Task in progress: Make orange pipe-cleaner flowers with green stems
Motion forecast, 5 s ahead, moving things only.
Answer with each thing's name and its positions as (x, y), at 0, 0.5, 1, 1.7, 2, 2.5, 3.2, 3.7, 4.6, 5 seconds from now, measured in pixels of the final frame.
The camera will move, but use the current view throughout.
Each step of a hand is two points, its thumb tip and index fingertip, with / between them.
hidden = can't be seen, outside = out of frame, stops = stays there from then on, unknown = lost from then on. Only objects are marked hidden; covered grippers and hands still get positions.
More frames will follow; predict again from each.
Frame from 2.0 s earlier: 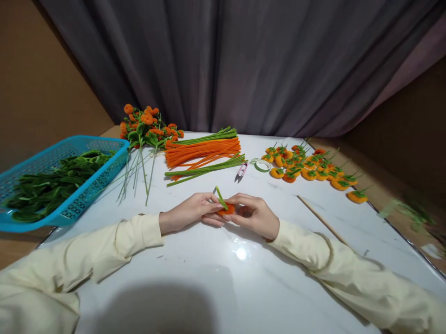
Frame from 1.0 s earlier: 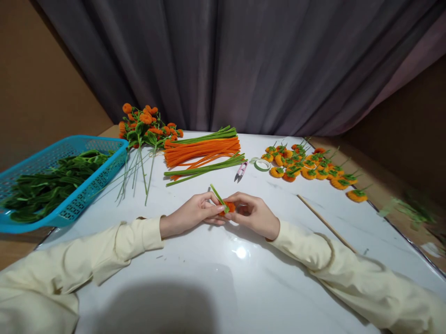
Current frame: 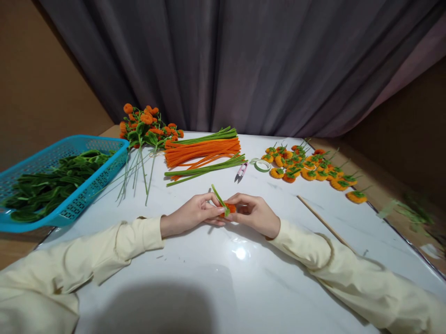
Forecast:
left hand: (228, 210)/(219, 210) (228, 207)/(220, 206) (228, 208)/(226, 202) (228, 210)/(222, 207) stops

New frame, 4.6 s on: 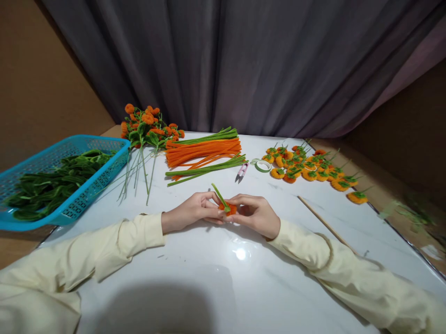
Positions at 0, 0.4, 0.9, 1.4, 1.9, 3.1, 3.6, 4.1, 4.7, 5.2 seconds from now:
orange pipe-cleaner flower with green stem: (228, 208) (228, 208) (229, 206) (227, 204) (225, 203) (220, 205) (222, 210) (229, 214) (233, 219) (233, 218)
red-handled pliers: hidden hidden hidden hidden hidden hidden hidden (352, 302) (257, 264) (257, 264)
left hand: (227, 214)/(224, 208) (228, 212)/(223, 208) (228, 209)/(224, 205) (225, 207)/(228, 202) (223, 201)/(230, 209) (219, 207)/(222, 206) (224, 208)/(229, 200) (231, 213)/(233, 215) (234, 218)/(235, 212) (235, 219)/(236, 211)
right hand: (225, 218)/(222, 205) (226, 218)/(222, 204) (227, 217)/(222, 202) (227, 212)/(223, 199) (229, 209)/(223, 201) unknown

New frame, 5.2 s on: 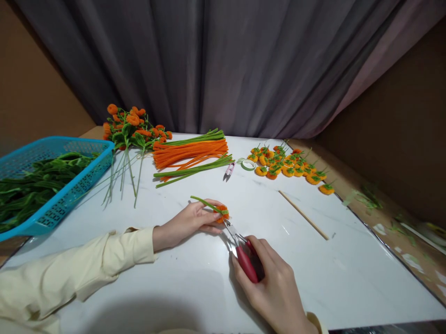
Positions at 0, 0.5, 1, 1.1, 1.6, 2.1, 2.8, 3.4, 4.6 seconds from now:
orange pipe-cleaner flower with green stem: (222, 213) (222, 213) (224, 214) (224, 211) (228, 209) (230, 210) (231, 207) (231, 208) (234, 212)
red-handled pliers: (245, 252) (245, 252) (249, 250) (248, 247) (248, 243) (250, 243) (254, 241) (252, 242) (254, 247)
left hand: (223, 213)/(224, 207) (223, 212)/(224, 206) (226, 213)/(225, 206) (227, 212)/(226, 205) (233, 209)/(233, 208) (236, 209)/(235, 210) (237, 205)/(237, 207) (238, 207)/(237, 208) (237, 213)/(237, 212)
right hand: (240, 255)/(243, 241) (243, 257)/(243, 244) (248, 253)/(248, 244) (249, 250)/(248, 244) (252, 248)/(249, 246) (253, 249)/(249, 246) (255, 245)/(256, 235) (255, 246)/(255, 239) (256, 248)/(253, 246)

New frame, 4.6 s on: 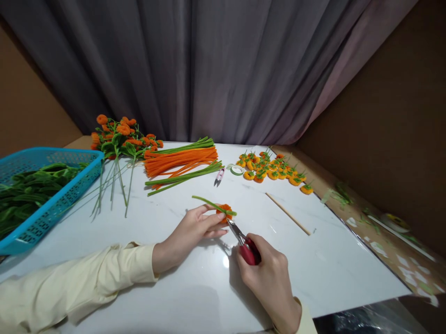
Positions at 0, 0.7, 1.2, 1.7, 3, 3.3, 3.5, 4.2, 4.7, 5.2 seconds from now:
red-handled pliers: (245, 246) (244, 240) (249, 242) (248, 243) (246, 242) (247, 241) (249, 239) (250, 241) (253, 241) (254, 239)
left hand: (227, 214)/(228, 214) (271, 267)/(274, 248) (230, 256)/(256, 216) (225, 221)/(233, 210) (226, 223)/(231, 211) (227, 223)/(232, 210) (231, 223)/(235, 209) (234, 224)/(237, 213) (236, 226)/(238, 213) (234, 217)/(235, 207)
right hand: (246, 247)/(243, 245) (251, 255)/(237, 238) (250, 247)/(241, 237) (254, 245)/(247, 241) (247, 242)/(245, 239) (245, 238)/(246, 237) (250, 239)/(246, 234) (254, 239)/(250, 237) (257, 242)/(250, 240) (257, 239)/(254, 239)

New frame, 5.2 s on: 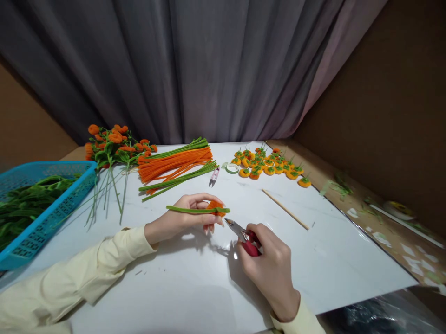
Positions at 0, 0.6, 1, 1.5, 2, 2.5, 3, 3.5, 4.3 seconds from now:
red-handled pliers: (246, 238) (244, 238) (244, 238) (244, 238) (244, 239) (243, 241) (244, 242) (246, 239) (255, 235)
right hand: (249, 238)/(246, 239) (249, 240)/(245, 238) (249, 240)/(245, 238) (248, 239)/(245, 237) (247, 238)/(244, 238) (249, 241)/(243, 239) (250, 244)/(243, 242) (250, 239)/(246, 237) (258, 236)/(256, 232)

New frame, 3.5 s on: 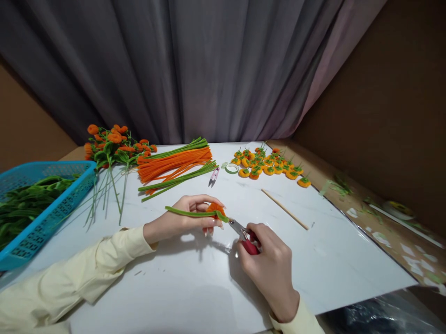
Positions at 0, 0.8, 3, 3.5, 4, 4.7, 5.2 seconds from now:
orange pipe-cleaner flower with green stem: (215, 212) (214, 212) (202, 201) (203, 210) (205, 214) stops
red-handled pliers: (246, 239) (254, 235) hidden hidden (355, 222) stops
left hand: (221, 222)/(224, 208) (218, 222)/(221, 210) (201, 195)/(209, 205) (204, 218)/(210, 205) (205, 220)/(213, 208) (204, 209)/(204, 207) (207, 209)/(204, 212)
right hand: (249, 239)/(245, 237) (258, 236)/(255, 232) (262, 209)/(257, 198) (209, 219)/(217, 222) (208, 220)/(215, 225) (208, 215)/(209, 216) (206, 218)/(208, 213)

